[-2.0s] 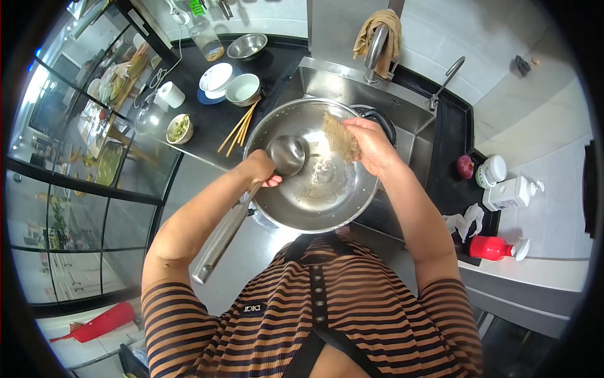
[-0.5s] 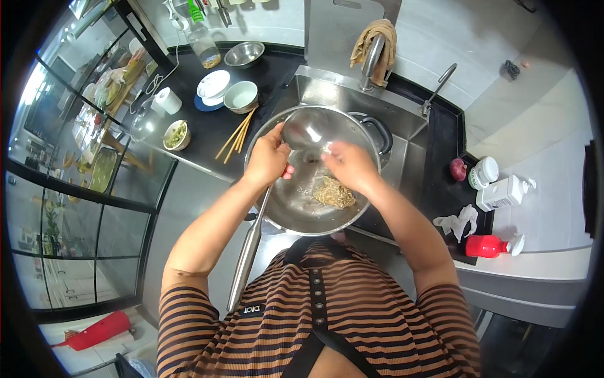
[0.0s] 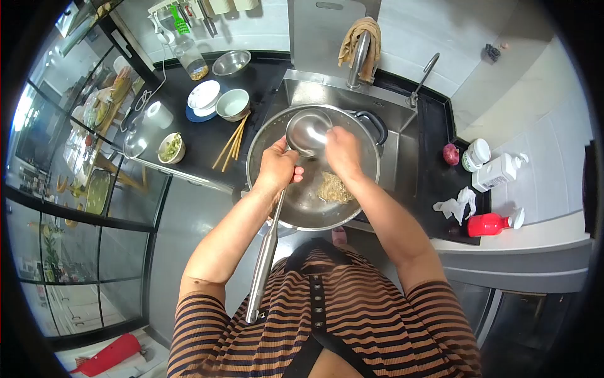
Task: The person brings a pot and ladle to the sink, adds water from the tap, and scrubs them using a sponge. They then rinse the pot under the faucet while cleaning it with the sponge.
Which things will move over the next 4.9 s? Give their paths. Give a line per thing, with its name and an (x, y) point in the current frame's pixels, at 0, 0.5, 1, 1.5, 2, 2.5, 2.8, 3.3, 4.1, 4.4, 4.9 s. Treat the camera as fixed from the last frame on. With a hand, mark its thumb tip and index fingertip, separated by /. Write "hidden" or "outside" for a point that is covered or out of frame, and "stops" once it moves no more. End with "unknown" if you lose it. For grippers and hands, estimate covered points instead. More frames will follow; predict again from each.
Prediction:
large steel pot with black handles: (313, 167) (313, 167) (313, 167) (313, 167) (313, 167) (313, 168) (313, 166) (318, 156) (320, 153) (329, 151) (328, 153)
long steel ladle: (282, 196) (277, 192) (349, 170) (430, 176) (399, 158) (398, 153) hidden hidden hidden hidden hidden
tan loofah sponge: (333, 187) (333, 187) (333, 187) (333, 187) (333, 187) (333, 187) (333, 187) (342, 175) (337, 151) (293, 169) (286, 159)
left hand: (296, 154)/(295, 136) (290, 148)/(294, 143) (327, 115)/(340, 120) (301, 165)/(298, 155) (255, 174)/(245, 163) (237, 180)/(245, 189) (239, 177)/(244, 189) (245, 164)/(249, 174) (249, 158)/(253, 167) (258, 157)/(263, 166) (257, 159)/(262, 167)
right hand: (331, 131)/(331, 138) (334, 148)/(329, 153) (363, 190)/(347, 195) (432, 188)/(427, 192) (396, 163)/(398, 167) (400, 167)/(409, 165) (413, 142)/(417, 134) (343, 178)/(346, 167) (344, 161)/(344, 158) (300, 169)/(300, 169) (297, 163)/(297, 162)

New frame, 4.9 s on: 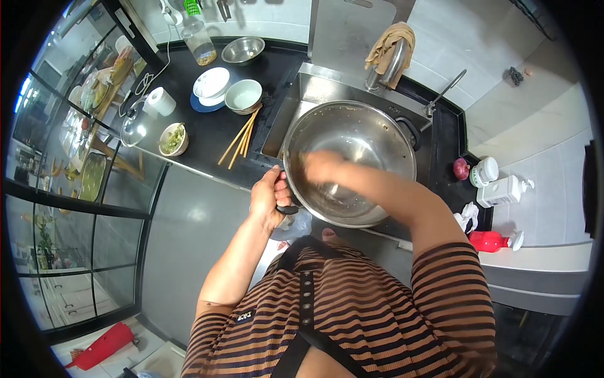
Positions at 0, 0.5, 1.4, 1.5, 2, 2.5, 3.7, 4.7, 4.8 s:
tan loofah sponge: (303, 164) (297, 157) (378, 164) (385, 165) (395, 137) (363, 217) (367, 171) (351, 147) (339, 146)
left hand: (276, 167)/(281, 177) (277, 163)/(281, 174) (281, 164)/(284, 173) (281, 164)/(284, 173) (284, 169)/(284, 175) (281, 172)/(280, 180) (291, 174)/(290, 180) stops
right hand: (315, 171)/(313, 169) (296, 163)/(304, 155) (373, 130)/(373, 129) (384, 154)/(384, 153) (399, 134)/(397, 133) (366, 219)/(372, 214) (374, 180)/(374, 177) (353, 153)/(357, 144) (342, 157)/(350, 142)

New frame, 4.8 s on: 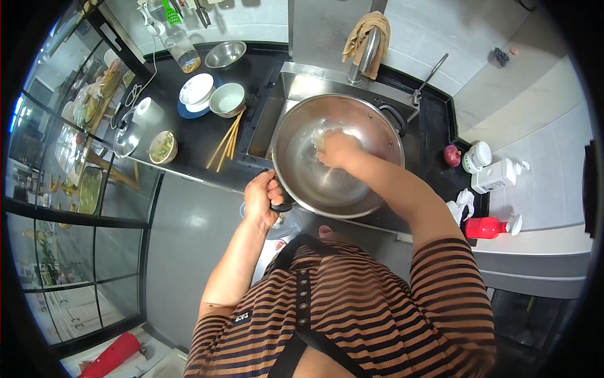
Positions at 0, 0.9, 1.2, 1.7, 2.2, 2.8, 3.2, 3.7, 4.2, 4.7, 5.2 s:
tan loofah sponge: (321, 141) (324, 137) (328, 134) (329, 136) (332, 134) (319, 140) (298, 158) (309, 146) (287, 145) (299, 134) (278, 143)
right hand: (324, 151)/(332, 136) (328, 145)/(333, 131) (331, 140)/(339, 125) (336, 137)/(342, 132) (337, 140)/(343, 133) (323, 147)/(328, 140) (300, 162)/(309, 152) (316, 149)/(318, 142) (290, 146)/(289, 143) (299, 128)/(303, 126) (286, 145)/(281, 136)

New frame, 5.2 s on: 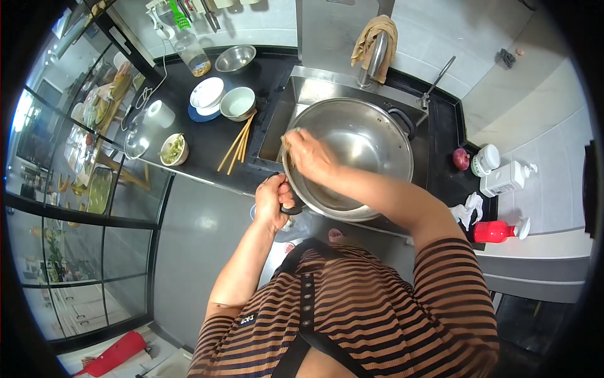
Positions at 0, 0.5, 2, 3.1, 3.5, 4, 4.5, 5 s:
tan loofah sponge: (288, 146) (292, 153) hidden hidden hidden (391, 127) (398, 162) (378, 160)
right hand: (296, 149)/(292, 140) (298, 160)/(295, 153) (330, 133)/(328, 130) (355, 123)/(355, 123) (381, 127)/(384, 128) (397, 128)/(397, 128) (406, 167)/(408, 164) (388, 165)/(388, 162)

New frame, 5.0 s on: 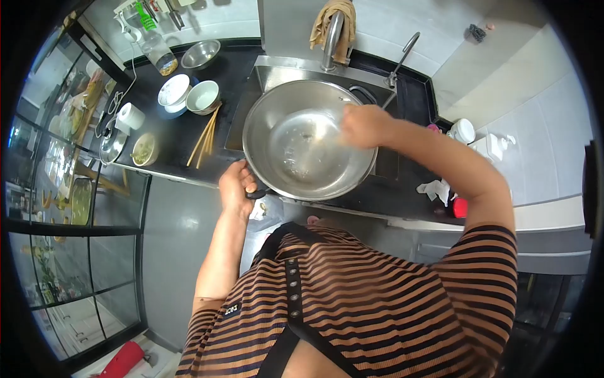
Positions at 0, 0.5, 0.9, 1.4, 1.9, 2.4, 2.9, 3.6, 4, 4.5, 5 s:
tan loofah sponge: (340, 138) (331, 199) (264, 175) (259, 167) (264, 114) (258, 146) (292, 184) (343, 162) (350, 150) (349, 164) (363, 150)
left hand: (243, 160)/(242, 167) (236, 156)/(244, 165) (225, 159)/(244, 164) (227, 158)/(244, 164) (228, 157)/(245, 164) (234, 157)/(246, 165) (233, 157)/(245, 164) (240, 158)/(224, 150) (340, 172)/(342, 151) (343, 168)/(345, 157) (357, 143)/(357, 140)
right hand: (351, 142)/(351, 139) (334, 204)/(325, 192) (255, 172)/(261, 171) (249, 161)/(255, 161) (264, 109)/(261, 112) (257, 147)/(260, 144) (293, 190)/(292, 187) (342, 147)/(342, 131) (364, 155)/(372, 139) (363, 162)/(370, 138) (365, 168)/(368, 143)

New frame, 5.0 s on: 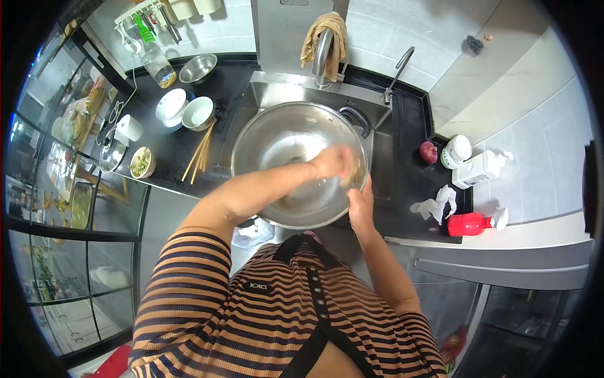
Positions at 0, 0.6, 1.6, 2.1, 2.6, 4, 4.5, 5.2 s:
tan loofah sponge: (352, 171) (358, 173) (308, 120) (340, 118) (285, 117) (325, 199) (322, 147) (334, 165)
left hand: (347, 164)/(346, 161) (361, 158)/(355, 162) (304, 112)/(300, 116) (328, 107)/(322, 114) (274, 115)/(278, 119) (323, 200)/(325, 197) (320, 133)/(317, 129) (338, 154)/(333, 149)

